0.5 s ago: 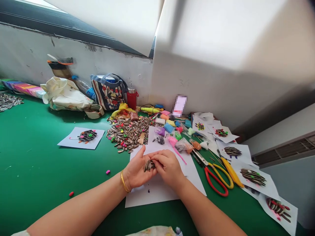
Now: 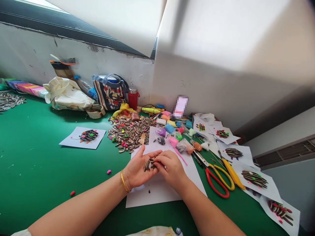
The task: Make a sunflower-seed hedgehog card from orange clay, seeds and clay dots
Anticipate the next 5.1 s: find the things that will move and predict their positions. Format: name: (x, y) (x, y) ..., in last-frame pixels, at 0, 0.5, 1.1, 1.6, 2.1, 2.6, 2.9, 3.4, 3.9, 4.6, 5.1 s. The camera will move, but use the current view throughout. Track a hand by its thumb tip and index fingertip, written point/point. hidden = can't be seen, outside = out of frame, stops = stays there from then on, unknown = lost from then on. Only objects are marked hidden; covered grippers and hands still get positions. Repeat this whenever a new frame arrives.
handful of striped sunflower seeds: (150, 165) (149, 163) (148, 164) (149, 163) (149, 162) (134, 152) (135, 152) (136, 153) (136, 153) (136, 153) (141, 152)
single sunflower seed: hidden hidden hidden hidden hidden (168, 154) (165, 160) (163, 158) (162, 157) (161, 157) hidden
left hand: (146, 146)/(162, 150) (146, 145)/(162, 149) (147, 145)/(163, 150) (146, 145)/(162, 149) (147, 145)/(161, 148) (135, 139)/(140, 141) (137, 141)/(140, 144) (137, 142)/(140, 144) (138, 142)/(140, 144) (137, 142)/(141, 144) (138, 141)/(145, 142)
right hand: (157, 162)/(153, 162) (155, 165)/(152, 164) (154, 166)/(149, 164) (153, 166)/(152, 165) (158, 164)/(154, 162) (171, 156)/(167, 154) (168, 159)/(166, 161) (167, 160)/(164, 161) (166, 159)/(163, 160) (166, 159)/(162, 160) (167, 156)/(165, 158)

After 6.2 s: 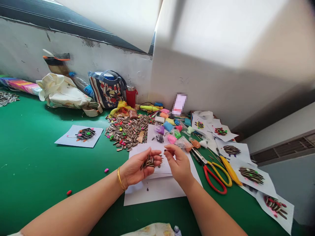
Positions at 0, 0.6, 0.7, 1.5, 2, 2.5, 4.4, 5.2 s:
single sunflower seed: (165, 150) (158, 154) (160, 153) (161, 160) (161, 160) (161, 160) hidden hidden
left hand: (153, 148)/(160, 152) (159, 155)/(157, 158) (156, 152)/(155, 156) (151, 145)/(150, 149) (151, 145)/(150, 150) (151, 145)/(150, 150) (137, 137)/(140, 135) (135, 134)/(136, 136)
right hand: (166, 153)/(165, 149) (163, 156)/(160, 157) (167, 154)/(164, 156) (166, 159)/(163, 161) (166, 160)/(162, 161) (165, 160)/(162, 162) (168, 154)/(165, 154) (168, 154)/(163, 153)

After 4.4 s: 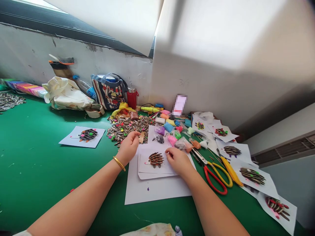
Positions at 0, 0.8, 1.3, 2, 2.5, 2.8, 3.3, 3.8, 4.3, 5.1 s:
pink clay in clear plastic bag: (172, 140) (172, 140) (172, 140) (172, 140) (173, 140) (172, 144) (160, 153) (160, 155) stops
left hand: (138, 137)/(141, 136) (137, 135)/(137, 136) (144, 143)/(144, 146) (148, 149)/(149, 150) (148, 149)/(149, 150) (149, 147)/(151, 148) (154, 151)/(155, 149) (154, 153)/(158, 152) (157, 156)/(159, 153) (156, 155)/(157, 154)
right hand: (168, 154)/(165, 154) (168, 154)/(164, 153) (169, 154)/(164, 153) (170, 149)/(168, 145) (172, 146)/(172, 141) (171, 146)/(174, 138) (158, 158)/(158, 146) (160, 155)/(157, 153) (159, 158)/(156, 155) (161, 155)/(157, 153)

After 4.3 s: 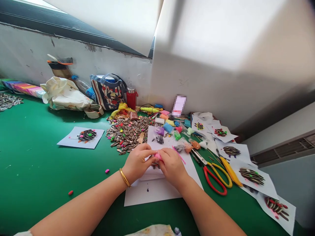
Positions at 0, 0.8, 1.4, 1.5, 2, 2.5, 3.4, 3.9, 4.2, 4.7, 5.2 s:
pink clay in clear plastic bag: (158, 157) (158, 157) (157, 159) (157, 159) (160, 159) (162, 158) (162, 157) (163, 157) (163, 157) (162, 158) (172, 145)
left hand: (157, 157)/(158, 154) (156, 156)/(157, 154) (158, 158)/(155, 159) (158, 158)/(156, 158) (156, 156)/(155, 158) (157, 158)/(158, 158) (155, 156)/(156, 154) (155, 155)/(155, 157) (154, 153)/(153, 156) (157, 155)/(155, 157) (152, 146)/(154, 142)
right hand: (159, 159)/(156, 156) (161, 156)/(157, 154) (157, 159)/(154, 152) (158, 159)/(154, 152) (158, 159)/(158, 155) (160, 159)/(158, 159) (161, 159)/(159, 157) (161, 158)/(160, 157) (161, 158)/(160, 157) (160, 160)/(158, 158) (171, 149)/(169, 139)

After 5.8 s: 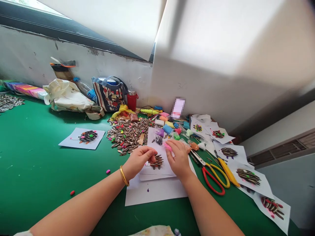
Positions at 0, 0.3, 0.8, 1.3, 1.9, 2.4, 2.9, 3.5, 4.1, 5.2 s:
small pink clay ball: hidden (158, 158) hidden hidden hidden (140, 161) hidden hidden hidden (142, 158)
left hand: (156, 150)/(157, 154) (159, 155)/(158, 164) (160, 157)/(157, 163) (157, 154)/(158, 162) (134, 141)/(150, 141) (132, 140)/(149, 139) (136, 141)/(153, 142) stops
right hand: (168, 150)/(165, 143) (157, 161)/(155, 155) (158, 161)/(155, 158) (160, 161)/(155, 157) (138, 191)/(137, 163) (140, 186)/(137, 162) (140, 188)/(138, 162) (141, 183)/(139, 160) (141, 180)/(139, 160) (145, 171)/(142, 157)

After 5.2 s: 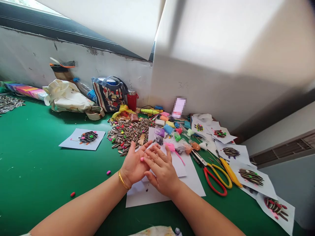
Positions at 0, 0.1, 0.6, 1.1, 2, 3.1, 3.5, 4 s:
pink clay in clear plastic bag: (170, 147) (170, 147) (170, 147) (170, 147) (170, 147) (169, 147) (168, 147) (162, 154)
small pink clay ball: (142, 159) (143, 159) (160, 153) (156, 158) (156, 158) (155, 159) (155, 159) hidden
left hand: (136, 141)/(152, 141) (138, 142)/(154, 143) (131, 137)/(147, 140) (136, 137)/(147, 144) (136, 137)/(147, 144) (137, 138)/(148, 145) (151, 147)/(153, 144) (157, 158)/(161, 148)
right hand: (145, 172)/(142, 158) (146, 169)/(143, 158) (162, 154)/(160, 151) (158, 158)/(156, 157) (157, 158)/(156, 158) (169, 148)/(169, 143) (167, 150)/(168, 143) (161, 157)/(161, 150)

